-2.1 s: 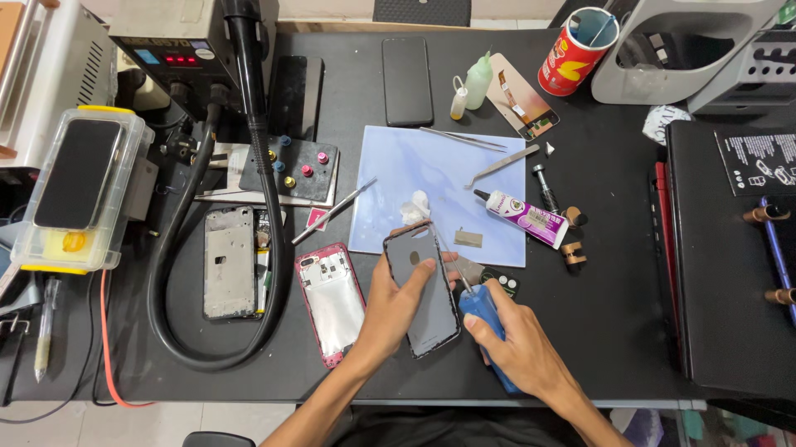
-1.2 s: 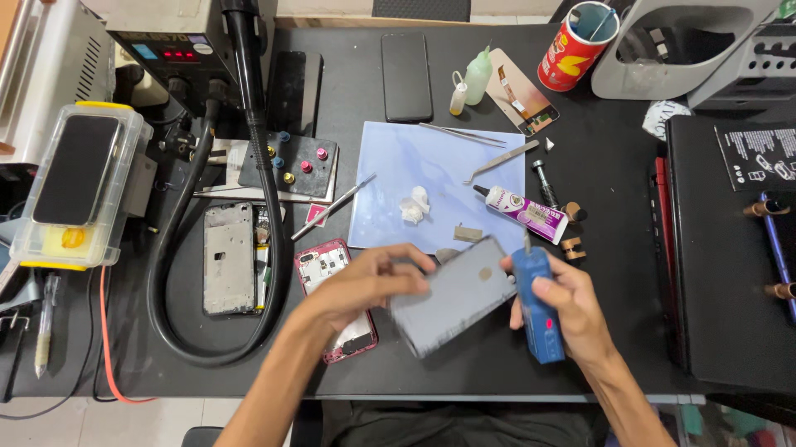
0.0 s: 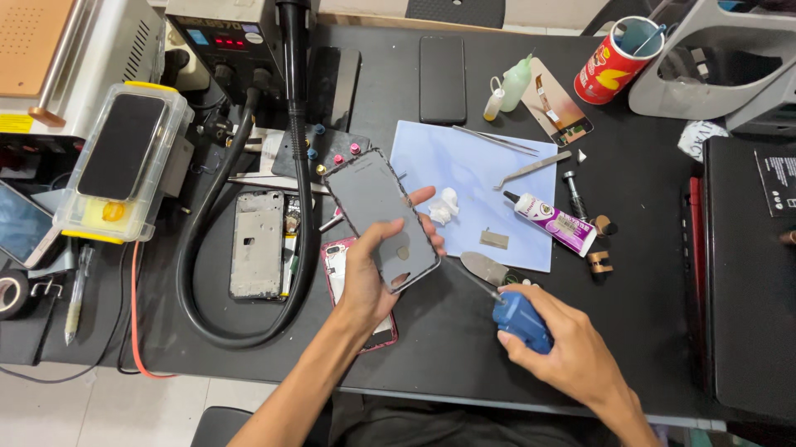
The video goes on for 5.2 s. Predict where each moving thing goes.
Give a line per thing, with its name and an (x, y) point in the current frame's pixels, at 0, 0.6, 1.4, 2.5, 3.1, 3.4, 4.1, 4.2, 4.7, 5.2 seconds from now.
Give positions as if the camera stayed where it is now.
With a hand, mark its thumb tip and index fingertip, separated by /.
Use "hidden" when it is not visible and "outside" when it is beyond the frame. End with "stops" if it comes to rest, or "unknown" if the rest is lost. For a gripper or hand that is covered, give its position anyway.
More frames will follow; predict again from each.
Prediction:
gray phone back cover: (382, 221) (368, 206) (368, 205) (366, 208) (366, 208) (363, 208) (364, 206) (364, 207) (382, 217) (383, 218)
blue rotary glue remover tool: (524, 323) (472, 291) (471, 292) (470, 296) (469, 296) (466, 298) (465, 300) stops
left hand: (392, 224)/(422, 199) (371, 194)/(405, 200) (369, 191)/(403, 197) (369, 195)/(402, 200) (366, 193)/(403, 200) (363, 192)/(400, 199) (365, 191)/(401, 200) (366, 191)/(402, 200) (385, 199)/(417, 217) (385, 200)/(417, 218)
right hand: (502, 339)/(507, 295) (458, 299)/(464, 265) (457, 301)/(464, 266) (457, 307)/(465, 270) (453, 305)/(463, 271) (452, 306)/(459, 273) (452, 311)/(456, 275) (452, 311)/(456, 275) (455, 315)/(456, 278) (455, 318)/(459, 280)

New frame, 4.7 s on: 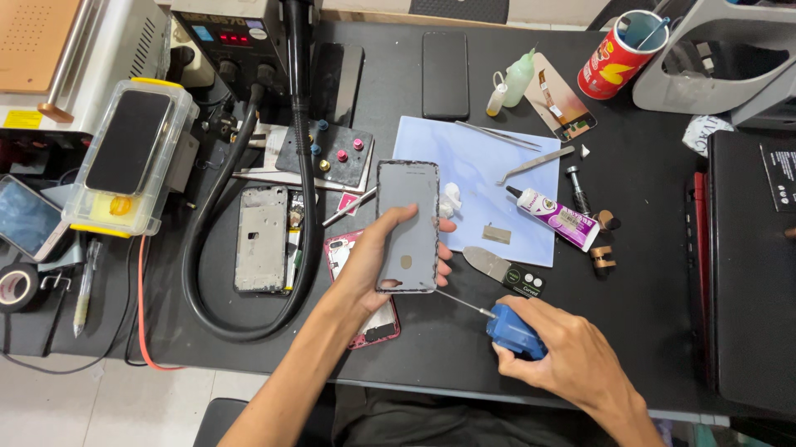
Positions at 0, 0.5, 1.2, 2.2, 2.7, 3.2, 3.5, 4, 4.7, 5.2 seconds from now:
gray phone back cover: (407, 227) (407, 228) (417, 199) (411, 195) (418, 199) (420, 201) (426, 204) stops
blue rotary glue remover tool: (516, 333) (519, 336) (550, 291) (536, 298) (529, 303) (533, 303) (534, 300) (532, 305) (530, 308) (523, 311)
left hand: (411, 205)/(451, 226) (411, 206)/(450, 227) (420, 176)/(461, 195) (414, 172)/(454, 192) (421, 178)/(461, 198) (421, 178)/(462, 199) (426, 181)/(467, 203) stops
right hand: (501, 351)/(500, 302) (501, 354)/(503, 304) (534, 312)/(532, 257) (521, 317)/(517, 268) (515, 323)/(512, 273) (515, 321)/(516, 271) (518, 319)/(518, 272) (517, 326)/(513, 274) (515, 328)/(511, 275) (510, 332)/(508, 279)

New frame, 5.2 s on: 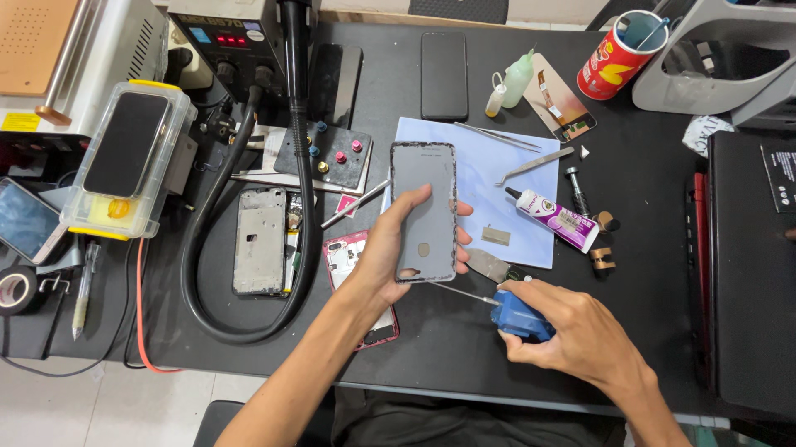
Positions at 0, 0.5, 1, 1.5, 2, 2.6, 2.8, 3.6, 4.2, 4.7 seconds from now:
blue rotary glue remover tool: (522, 318) (529, 314) (522, 320) (519, 319) (521, 320) (520, 319) (517, 320) (515, 324) (507, 323) (505, 328)
left hand: (423, 186)/(466, 211) (426, 187)/(469, 212) (423, 185)/(468, 211) (426, 185)/(475, 212) (405, 179)/(461, 196) (407, 178)/(464, 198) (408, 179)/(464, 199) (397, 176)/(465, 200) (362, 174)/(465, 191) (358, 176)/(459, 193)
right hand: (509, 339)/(507, 285) (513, 335)/(511, 285) (507, 341)/(503, 285) (504, 340)/(503, 286) (505, 340)/(501, 284) (504, 341)/(500, 285) (502, 342)/(500, 288) (498, 345)/(494, 291) (491, 342)/(490, 289) (492, 349)/(487, 296)

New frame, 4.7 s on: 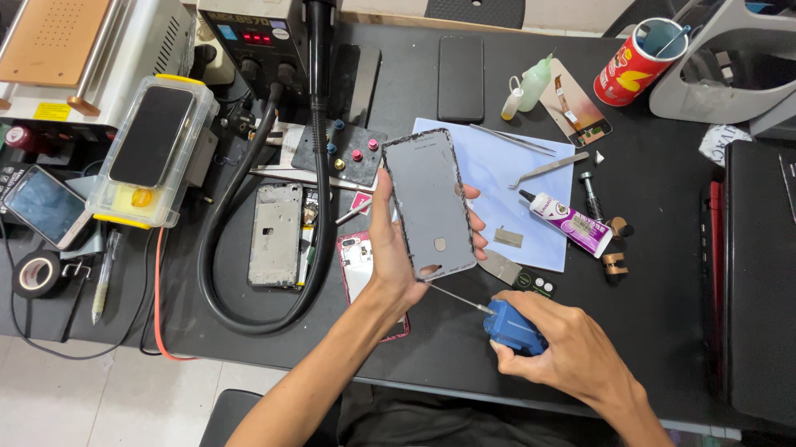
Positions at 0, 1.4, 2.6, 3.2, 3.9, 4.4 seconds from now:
gray phone back cover: (429, 204) (401, 195) (414, 211) (409, 210) (415, 212) (424, 203)
left hand: (376, 173)/(474, 193) (340, 185)/(443, 179) (370, 173)/(431, 180) (353, 172)/(416, 173) (362, 180)/(432, 180) (439, 191)/(430, 143)
right hand: (500, 350)/(497, 297) (498, 346)/(497, 295) (485, 341)/(493, 297) (485, 344)/(489, 300) (484, 347)/(490, 300) (499, 331)/(507, 285)

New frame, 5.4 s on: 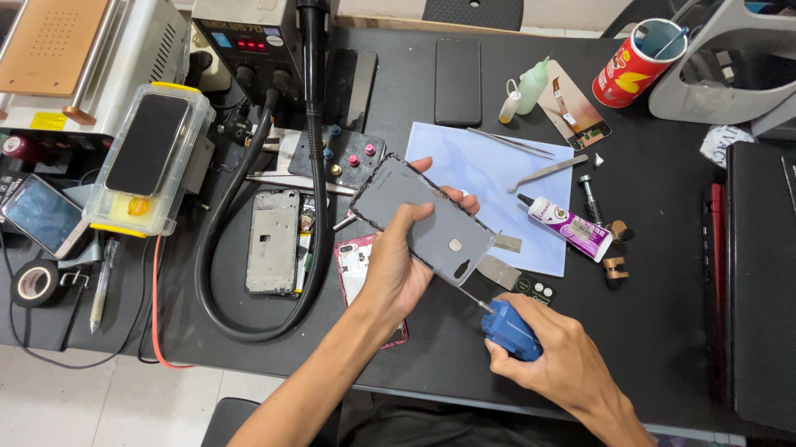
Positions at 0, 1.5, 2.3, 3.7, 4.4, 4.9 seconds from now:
gray phone back cover: (424, 220) (435, 227) (460, 226) (456, 222) stops
blue rotary glue remover tool: (512, 330) (515, 332) (527, 317) stops
left hand: (429, 208)/(427, 162) (438, 211)/(443, 170) (443, 203)/(452, 167) (434, 199)/(441, 162) stops
right hand: (491, 347)/(498, 302) (495, 349)/(497, 302) (507, 332)/(517, 288) stops

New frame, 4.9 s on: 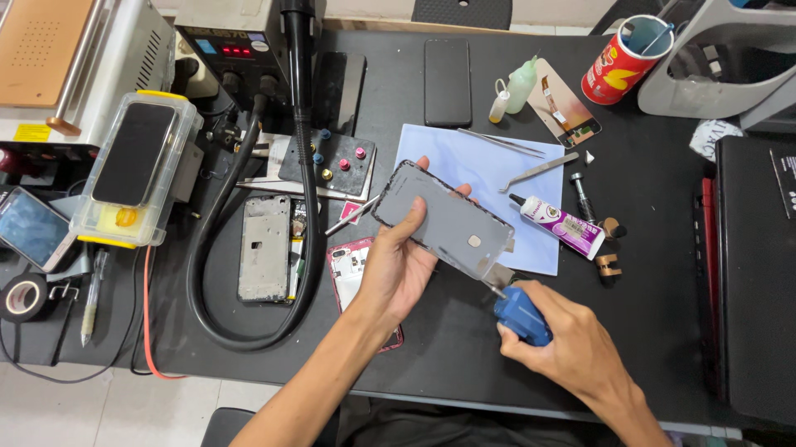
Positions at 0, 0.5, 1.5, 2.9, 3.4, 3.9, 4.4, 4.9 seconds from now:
gray phone back cover: (442, 220) (438, 215) (450, 222) (534, 329) (570, 353) (590, 366) (627, 341) (570, 321)
blue rotary glue remover tool: (522, 317) (530, 310) (519, 311) (588, 334) (620, 347) (636, 357) (685, 337) (620, 323)
left hand: (419, 199)/(426, 159) (413, 193)/(418, 155) (428, 204)/(433, 165) (495, 272)/(488, 269) (501, 309)/(483, 304) (501, 331)/(479, 327) (457, 287)/(443, 285) (481, 288)/(481, 260)
right hand: (505, 328)/(515, 290) (508, 322)/(521, 283) (497, 321)/(513, 290) (554, 339)/(548, 327) (583, 360)/(569, 336) (608, 381)/(592, 355) (640, 349)/(615, 318) (585, 333)/(580, 314)

